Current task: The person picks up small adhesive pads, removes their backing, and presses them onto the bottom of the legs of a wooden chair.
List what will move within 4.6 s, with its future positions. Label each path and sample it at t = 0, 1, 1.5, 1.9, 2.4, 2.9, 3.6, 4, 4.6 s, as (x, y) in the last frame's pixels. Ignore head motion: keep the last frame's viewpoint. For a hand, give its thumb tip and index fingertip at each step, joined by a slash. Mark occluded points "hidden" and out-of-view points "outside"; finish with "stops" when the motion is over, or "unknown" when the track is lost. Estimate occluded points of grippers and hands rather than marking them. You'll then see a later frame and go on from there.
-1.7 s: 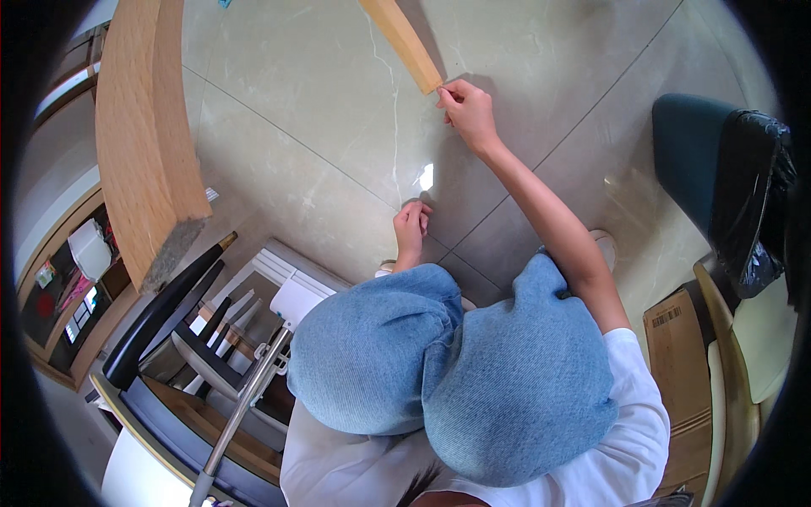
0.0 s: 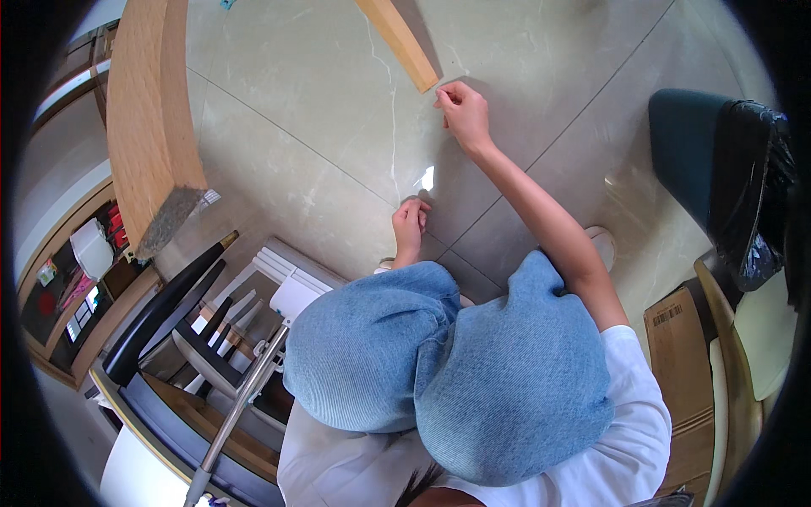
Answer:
right hand: (440, 92)/(439, 97) (438, 90)/(437, 92) (436, 90)/(436, 89) (439, 91)/(439, 90) (438, 91)/(437, 92) (437, 88)/(436, 89) (434, 92)/(433, 93) (433, 94)/(433, 93) (482, 104)/(476, 100)

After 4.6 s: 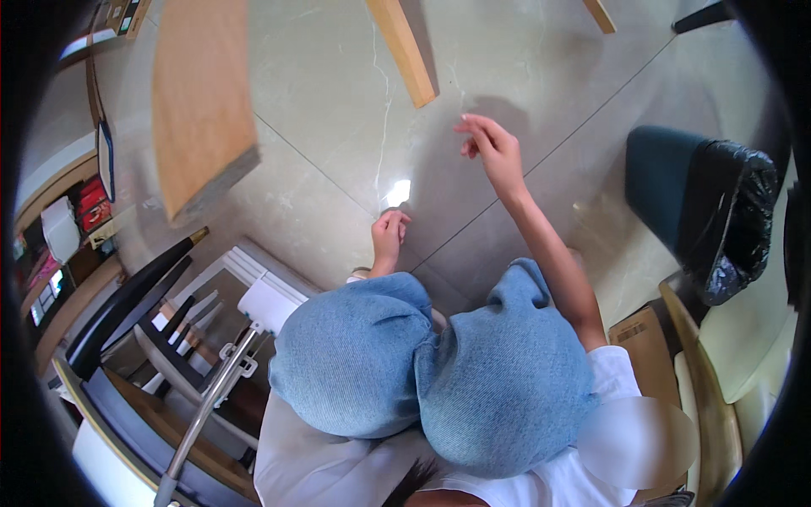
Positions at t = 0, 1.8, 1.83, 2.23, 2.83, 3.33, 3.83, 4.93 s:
round black adhesive pad: hidden (458, 184) (451, 191) (435, 201) (408, 175) (413, 167) (398, 163) (337, 119)
round black adhesive pad: hidden hidden hidden hidden (346, 218) (357, 206) hidden hidden
left hand: (400, 211)/(410, 222) (440, 176)/(458, 168) (437, 179)/(452, 172) (379, 169)/(433, 173) (384, 205)/(385, 213) (397, 190)/(396, 199) (366, 197)/(344, 195) (306, 163)/(291, 179)
right hand: (475, 126)/(469, 122) (482, 212)/(470, 178) (445, 212)/(428, 181) (446, 213)/(427, 199) (340, 135)/(319, 43) (637, 193)/(631, 193) (753, 239)/(760, 198) (308, 147)/(294, 137)

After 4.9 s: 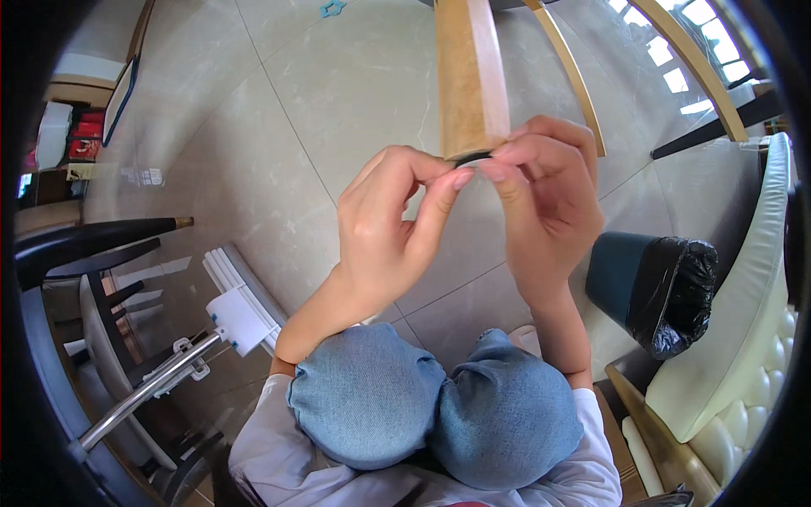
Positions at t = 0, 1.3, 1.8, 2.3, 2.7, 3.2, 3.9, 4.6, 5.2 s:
round black adhesive pad: (473, 158) (491, 250) (417, 218) (417, 218) (388, 213) (394, 229) (407, 262) (445, 248) (447, 247)
left hand: (457, 174)/(437, 179) (463, 257)/(454, 257) (456, 289)/(448, 297) (386, 230)/(368, 251) (423, 237)/(424, 252) (416, 225)/(418, 231) (408, 261)/(399, 270) (433, 253)/(416, 255) (437, 261)/(422, 260)
right hand: (485, 163)/(498, 154) (474, 259)/(503, 237) (470, 288)/(483, 284) (468, 200)/(465, 185) (432, 212)/(434, 208) (434, 218)/(431, 203) (418, 281)/(419, 266) (449, 258)/(449, 247) (453, 264)/(456, 252)

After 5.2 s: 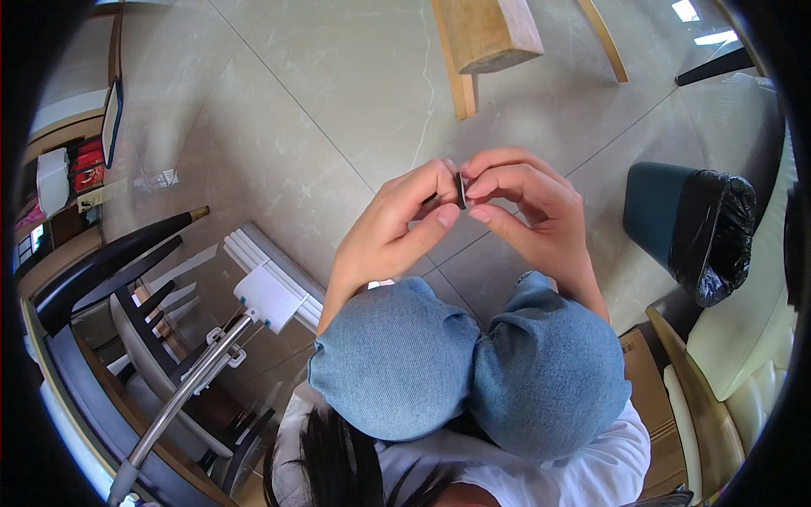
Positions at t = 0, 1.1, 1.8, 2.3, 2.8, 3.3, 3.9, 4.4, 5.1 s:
round black adhesive pad: (461, 190) (462, 174) (470, 164) (471, 177) (485, 183) (492, 186) (522, 252) (487, 248) (482, 113)
white round backing paper: hidden hidden (463, 181) (469, 182) (741, 207) hidden hidden hidden hidden
left hand: (456, 207)/(439, 208) (445, 194)/(440, 185) (459, 192)/(447, 192) (453, 191)/(438, 194) (436, 187)/(431, 196) (451, 189)/(447, 195) (464, 239)/(481, 233) (466, 238)/(460, 226) (420, 296)/(401, 209)
right hand: (475, 208)/(476, 195) (463, 197)/(467, 187) (464, 200)/(467, 184) (475, 190)/(474, 183) (749, 220)/(746, 216) (733, 226)/(737, 213) (538, 253)/(534, 233) (509, 250)/(517, 230) (466, 134)/(519, 148)

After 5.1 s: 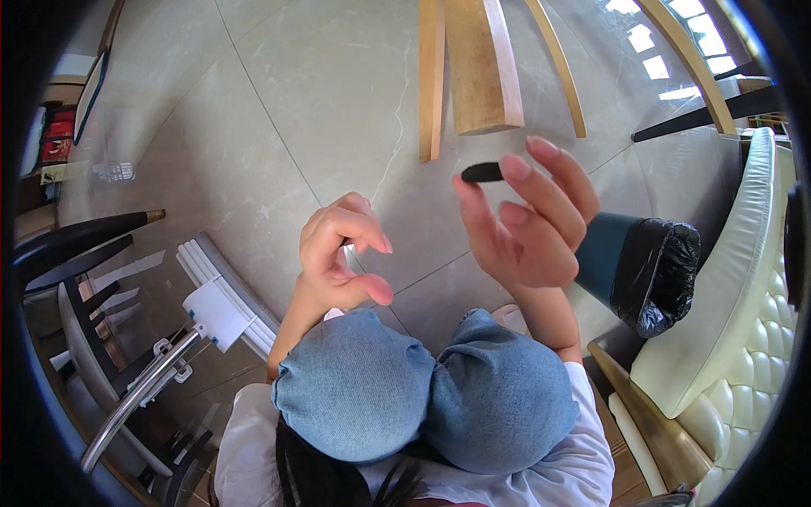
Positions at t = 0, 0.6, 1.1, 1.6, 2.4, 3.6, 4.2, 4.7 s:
round black adhesive pad: (483, 172) (472, 139) (466, 137) (462, 133) (443, 121) (459, 109) stops
round black adhesive pad: (346, 242) (355, 234) (359, 230) (361, 229) (363, 232) (411, 207) (415, 217) (415, 219)
left hand: (392, 320)/(378, 240) (396, 304)/(386, 234) (401, 298)/(389, 232) (401, 297)/(390, 230) (402, 298)/(389, 232) (411, 210)/(422, 194) (413, 221)/(423, 208) (412, 215)/(424, 211)
right hand: (448, 181)/(496, 199) (444, 147)/(489, 169) (451, 144)/(487, 165) (454, 141)/(485, 160) (421, 134)/(463, 77) (422, 222)/(421, 214) (425, 226)/(423, 219) (426, 229)/(423, 221)

